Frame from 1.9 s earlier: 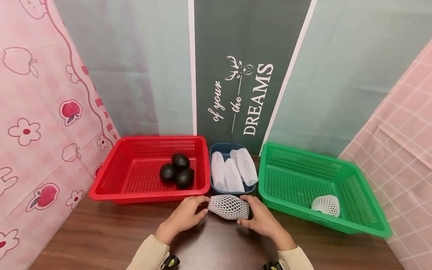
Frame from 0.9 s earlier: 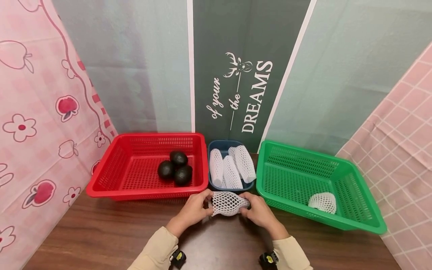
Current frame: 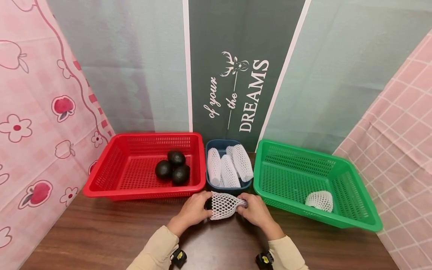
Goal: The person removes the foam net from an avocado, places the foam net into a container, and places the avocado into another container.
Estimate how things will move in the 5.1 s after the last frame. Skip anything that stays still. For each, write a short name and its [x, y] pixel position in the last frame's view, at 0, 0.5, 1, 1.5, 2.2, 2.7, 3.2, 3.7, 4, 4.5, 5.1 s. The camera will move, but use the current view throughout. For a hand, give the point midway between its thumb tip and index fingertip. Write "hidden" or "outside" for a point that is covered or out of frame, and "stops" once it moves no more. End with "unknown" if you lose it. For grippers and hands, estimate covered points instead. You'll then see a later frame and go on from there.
dark avocado: [219, 205] [216, 205] [211, 206] [211, 206] [215, 206] [213, 207] [207, 209] [198, 209] [197, 210] [193, 208] [176, 193]
white foam net: [225, 205] [226, 205] [229, 206] [230, 206] [228, 206] [225, 207] [231, 208] [235, 207] [234, 208] [239, 188] [236, 168]
left hand: [217, 207] [216, 207] [214, 208] [215, 208] [218, 210] [218, 210] [212, 212] [203, 212] [202, 214] [200, 210] [182, 196]
right hand: [242, 208] [247, 210] [252, 210] [252, 211] [240, 203] [240, 207] [247, 207] [251, 208] [249, 207] [252, 186] [249, 167]

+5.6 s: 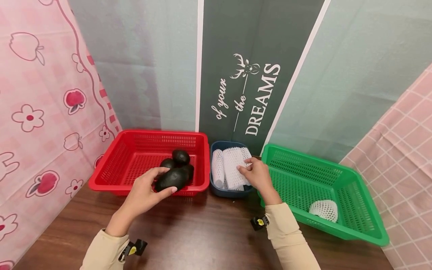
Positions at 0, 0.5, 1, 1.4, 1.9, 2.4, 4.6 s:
dark avocado: [172, 180] [161, 176] [149, 173] [150, 169] stops
dark avocado: [325, 211] [325, 211] [325, 211] [325, 211] [325, 211] hidden [320, 201]
white foam net: [324, 210] [324, 210] [324, 210] [324, 210] [324, 210] [324, 210] [320, 199]
left hand: [174, 182] [163, 173] [163, 173] [183, 182] [203, 193] [214, 199] [223, 215]
right hand: [247, 166] [245, 166] [244, 170] [262, 174] [295, 186] [306, 193] [320, 200]

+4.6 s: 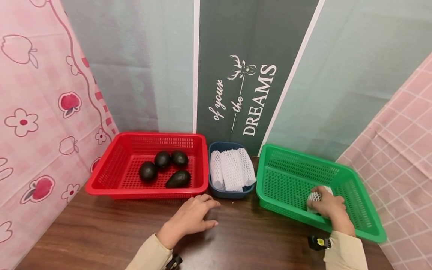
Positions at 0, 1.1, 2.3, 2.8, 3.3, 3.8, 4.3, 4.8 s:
dark avocado: [319, 200] [305, 186] [271, 188] [258, 192] [245, 195] [234, 202] [227, 208] [229, 207]
white foam net: [319, 198] [305, 185] [269, 186] [257, 191] [242, 195] [231, 201] [225, 207] [228, 206]
left hand: [222, 216] [208, 212] [190, 215] [193, 217] [199, 216] [204, 214] stops
right hand: [318, 198] [304, 186] [274, 187] [262, 192] [250, 199] [238, 205] [233, 212] [233, 210]

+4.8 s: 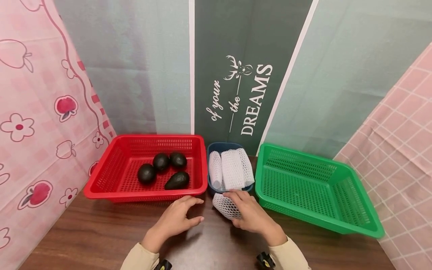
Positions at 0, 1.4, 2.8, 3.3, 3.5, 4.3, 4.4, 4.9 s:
dark avocado: [228, 206] [230, 213] [229, 213] [229, 213] [226, 215] [214, 213] stops
white foam net: [227, 205] [230, 213] stops
left hand: [206, 213] [208, 210] [221, 217] [221, 217] [219, 219] [209, 214] stops
right hand: [233, 210] [244, 215] [250, 215] stops

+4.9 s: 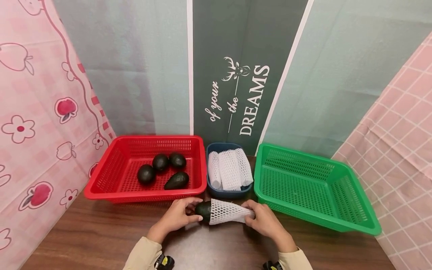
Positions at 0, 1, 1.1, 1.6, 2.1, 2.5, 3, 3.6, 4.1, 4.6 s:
dark avocado: [211, 211] [210, 211] [210, 211] [206, 214] [196, 213] [196, 213] [190, 213] [181, 209] [174, 202] [171, 200]
white foam net: [227, 212] [222, 212] [222, 212] [226, 213] [238, 215] [238, 214] [241, 203] [240, 179] [235, 158] [234, 160]
left hand: [206, 213] [214, 214] [214, 214] [211, 217] [201, 217] [200, 217] [195, 217] [187, 211] [180, 205] [177, 204]
right hand: [249, 217] [236, 214] [236, 214] [242, 214] [254, 214] [255, 215] [253, 198] [252, 171] [249, 156] [248, 158]

